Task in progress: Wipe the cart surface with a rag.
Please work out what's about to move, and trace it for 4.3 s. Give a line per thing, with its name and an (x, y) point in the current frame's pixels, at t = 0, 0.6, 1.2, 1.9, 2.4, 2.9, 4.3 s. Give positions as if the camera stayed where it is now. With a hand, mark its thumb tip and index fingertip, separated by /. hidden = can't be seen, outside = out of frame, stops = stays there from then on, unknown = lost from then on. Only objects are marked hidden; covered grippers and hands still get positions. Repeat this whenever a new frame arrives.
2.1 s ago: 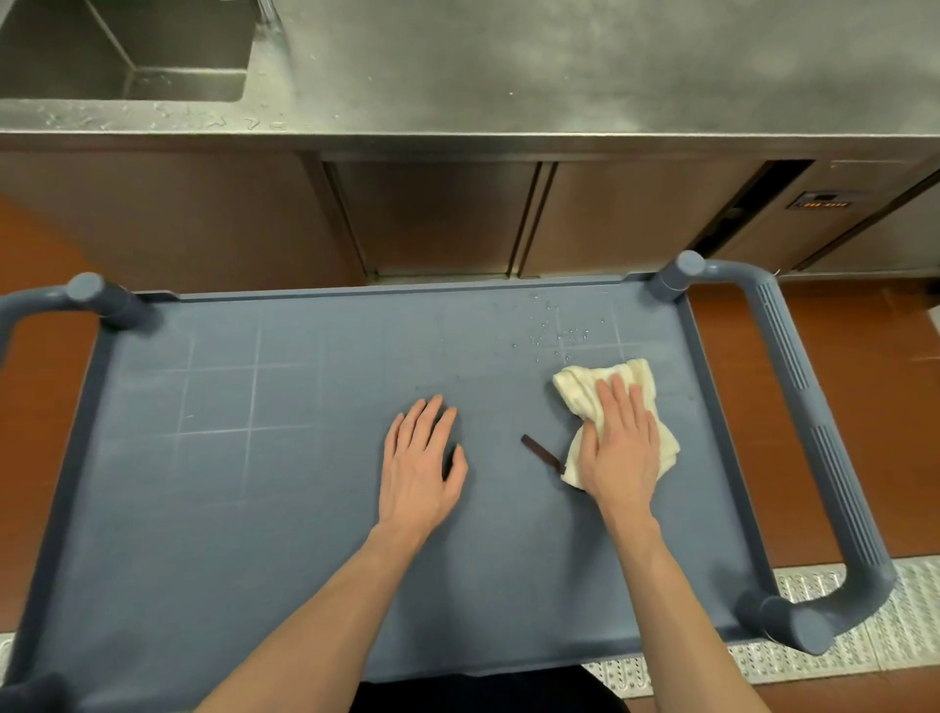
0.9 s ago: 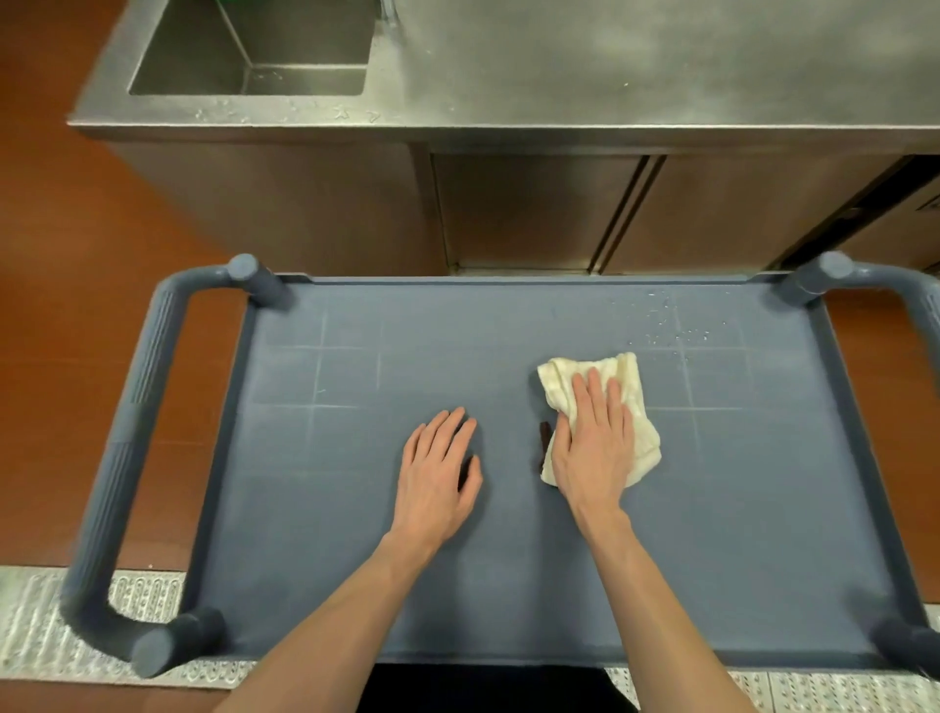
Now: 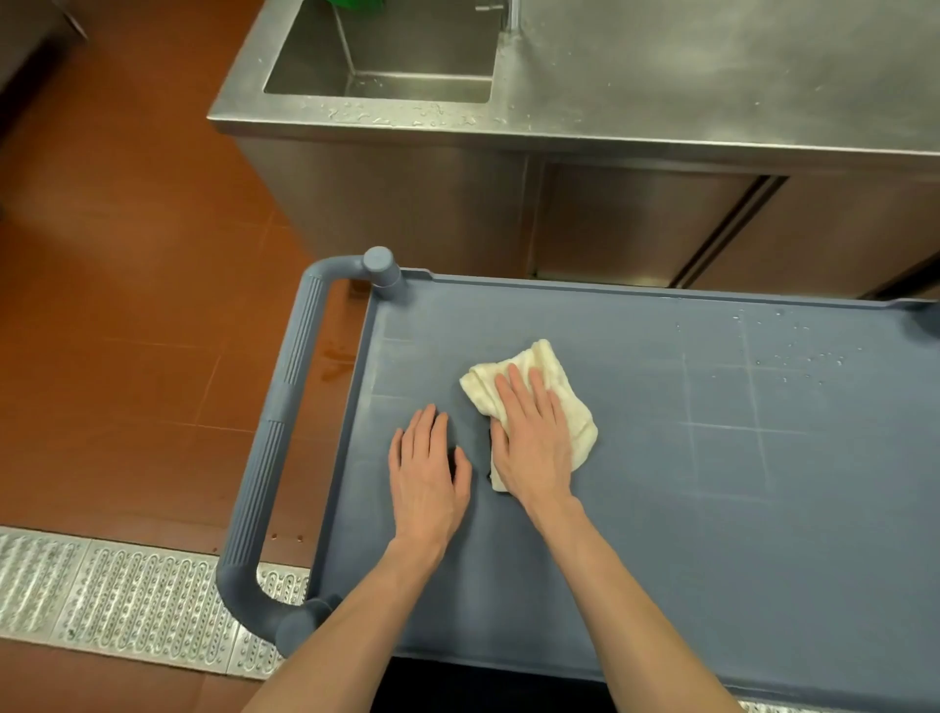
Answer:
cream rag with brown loop: (530, 412) (407, 396) (482, 431) (725, 415) (860, 409) outside (879, 371)
left hand: (451, 451)/(438, 419) (407, 463)/(394, 447) (414, 469)/(403, 450) (599, 429)/(596, 407) (719, 403)/(715, 380) (720, 400)/(716, 372) (723, 397)/(715, 369)
right hand: (500, 417)/(502, 380) (390, 425)/(362, 391) (475, 459)/(447, 421) (706, 433)/(695, 388) (849, 421)/(831, 381) (936, 401)/outside (854, 376)/(862, 335)

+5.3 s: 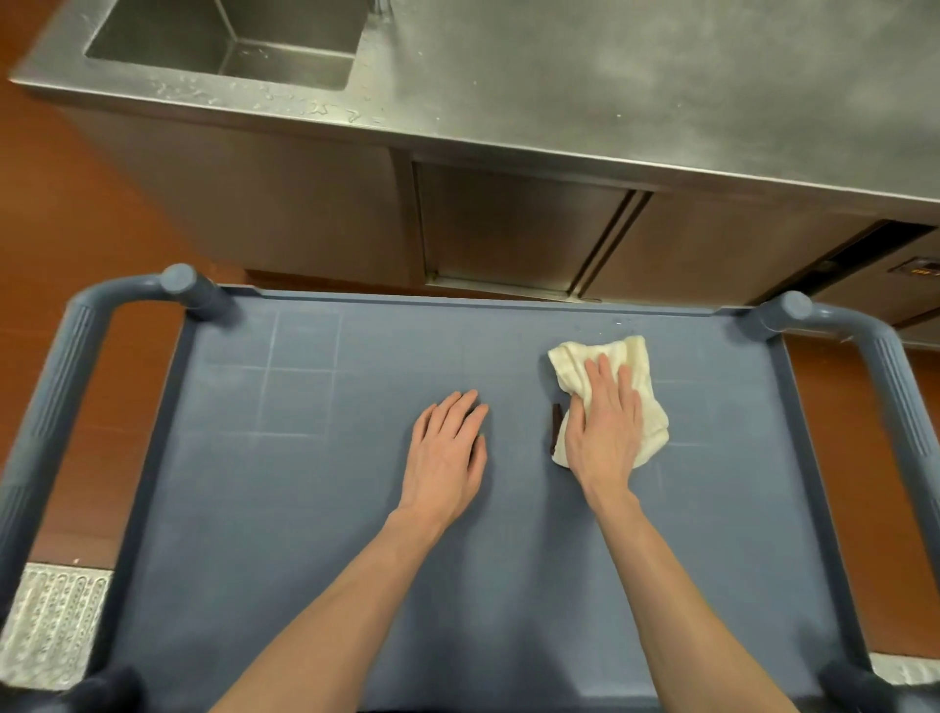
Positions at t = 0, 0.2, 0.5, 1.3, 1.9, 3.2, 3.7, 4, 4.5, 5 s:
cream rag with brown loop: (607, 401) (563, 404) (490, 407) (268, 379) (264, 409) (584, 397) (661, 394) (717, 394) (719, 378) (616, 355)
left hand: (473, 435)/(478, 411) (397, 437)/(407, 413) (310, 440)/(322, 416) (238, 468)/(241, 437) (221, 477)/(213, 443) (452, 402)/(439, 370) (523, 384)/(510, 353) (523, 386)/(511, 352) (516, 383)/(507, 348) (515, 384)/(507, 348)
right hand: (581, 400)/(590, 367) (538, 404)/(546, 371) (464, 404)/(472, 372) (236, 393)/(232, 359) (254, 437)/(218, 401) (568, 413)/(568, 368) (640, 406)/(651, 365) (695, 399)/(713, 365) (695, 370)/(710, 342) (590, 361)/(597, 323)

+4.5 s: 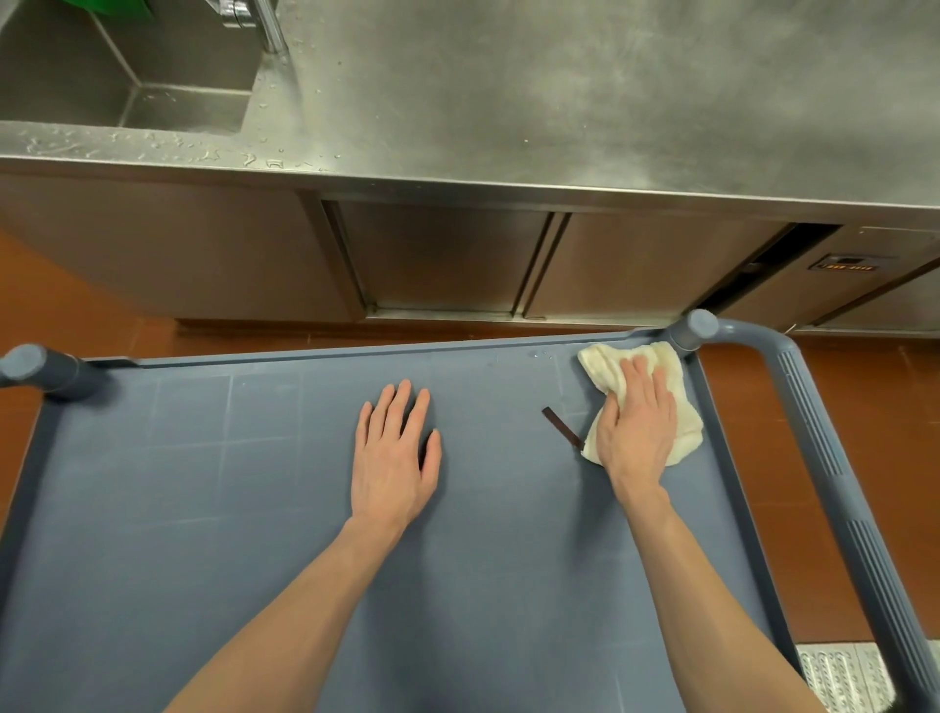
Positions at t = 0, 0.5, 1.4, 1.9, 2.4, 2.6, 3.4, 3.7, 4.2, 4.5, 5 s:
cream rag with brown loop: (640, 403) (534, 389) (650, 394) (612, 431) (499, 392) (458, 393) (426, 441) (376, 405) (299, 437) (333, 425) (214, 406)
left hand: (429, 432)/(419, 394) (428, 433)/(419, 394) (429, 432)/(420, 393) (430, 434)/(420, 396) (426, 440)/(421, 398) (413, 444)/(411, 399) (246, 507)/(249, 459) (246, 504)/(248, 453) (221, 502)/(221, 454) (138, 503)/(138, 457) (125, 499)/(132, 455)
right hand: (616, 396)/(628, 366) (508, 398)/(512, 358) (630, 400)/(636, 364) (585, 436)/(599, 399) (471, 397)/(476, 358) (428, 402)/(427, 363) (398, 452)/(406, 405) (339, 405)/(352, 367) (281, 467)/(261, 423) (307, 430)/(323, 386) (177, 416)/(183, 372)

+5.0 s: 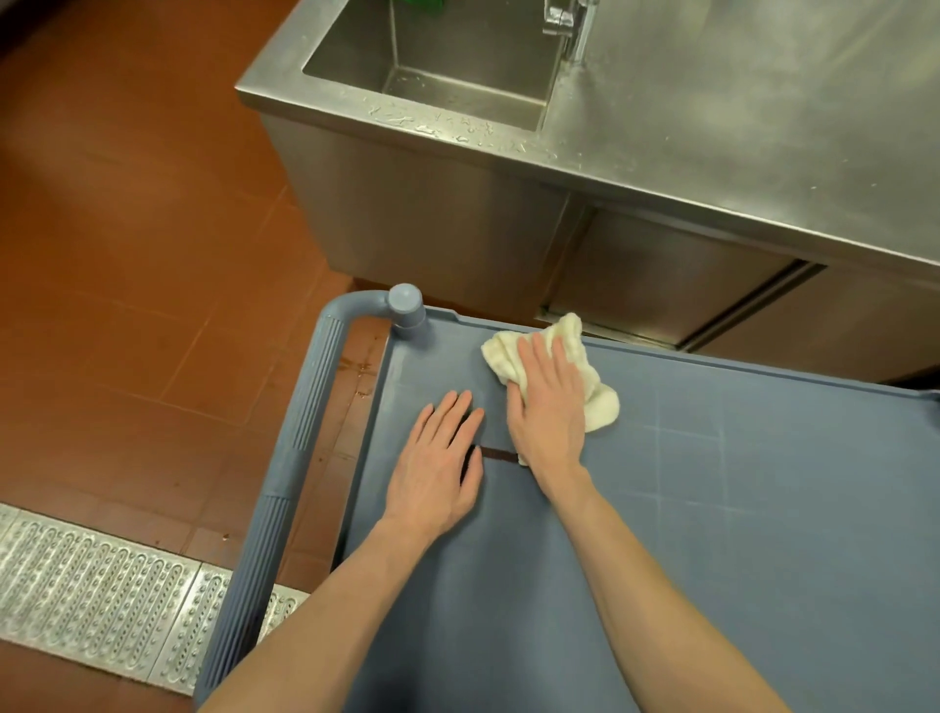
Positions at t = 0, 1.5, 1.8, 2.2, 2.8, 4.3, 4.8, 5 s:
cream rag with brown loop: (551, 382) (620, 394) (543, 375) (449, 384) (559, 426) (819, 425) (789, 454) (845, 466)
left hand: (475, 448)/(475, 409) (465, 439)/(461, 401) (450, 429)/(435, 395) (432, 423)/(423, 394) (455, 433)/(447, 399) (577, 457)/(555, 411) (635, 458)/(603, 419) (711, 431)/(697, 421)
right hand: (516, 383)/(525, 345) (587, 386)/(609, 354) (513, 382)/(519, 346) (419, 406)/(401, 374) (542, 451)/(529, 405) (789, 424)/(788, 393) (803, 444)/(797, 419) (886, 428)/(882, 447)

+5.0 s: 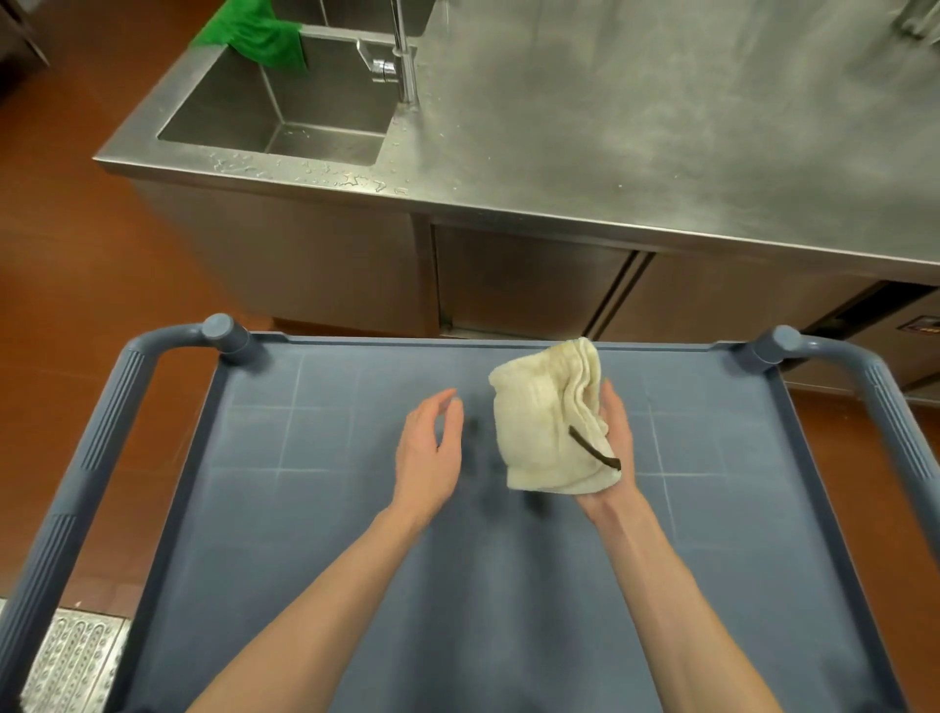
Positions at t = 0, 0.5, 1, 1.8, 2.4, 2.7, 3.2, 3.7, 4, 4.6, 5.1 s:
cream rag with brown loop: (551, 418) (523, 425) (388, 455) outside hidden hidden hidden hidden hidden hidden hidden
left hand: (455, 403)/(460, 398) (490, 391)/(477, 380) (315, 427)/(295, 422) outside unknown
right hand: (585, 380)/(569, 395) (550, 395)/(548, 386) (430, 389)/(424, 412) outside unknown

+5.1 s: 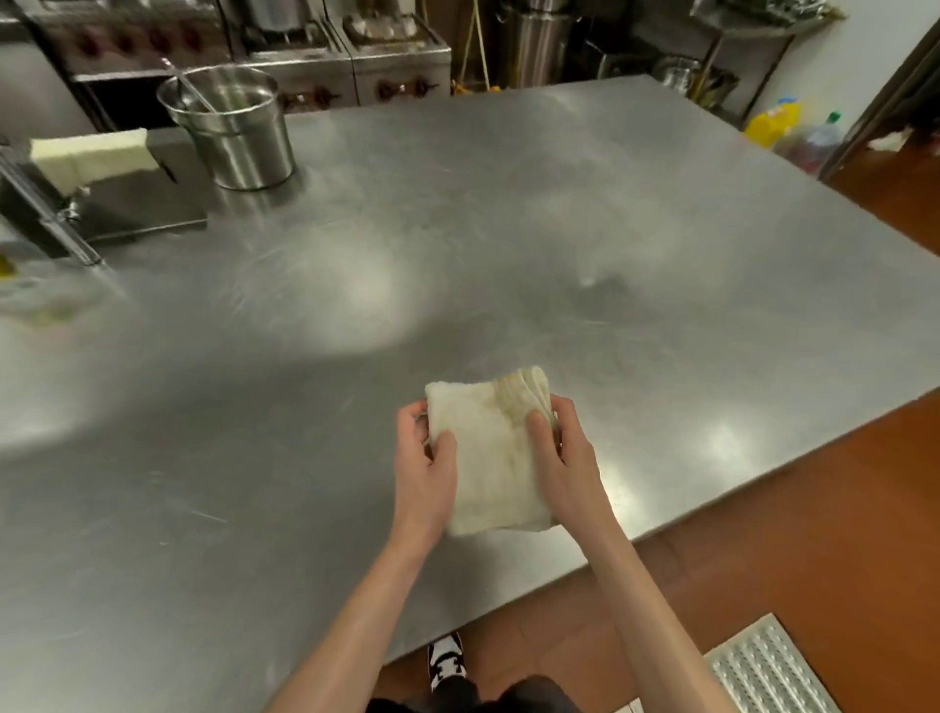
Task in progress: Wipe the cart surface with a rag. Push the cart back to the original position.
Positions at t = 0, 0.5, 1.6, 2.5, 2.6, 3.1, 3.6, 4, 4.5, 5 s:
cream rag with brown loop: (492, 453) (462, 431) (468, 443) (468, 443) (468, 443) hidden hidden hidden hidden hidden
left hand: (444, 437)/(440, 404) (421, 429)/(415, 408) (374, 434)/(364, 420) outside unknown
right hand: (536, 412)/(527, 408) (486, 409)/(486, 397) (516, 370)/(495, 360) outside outside unknown

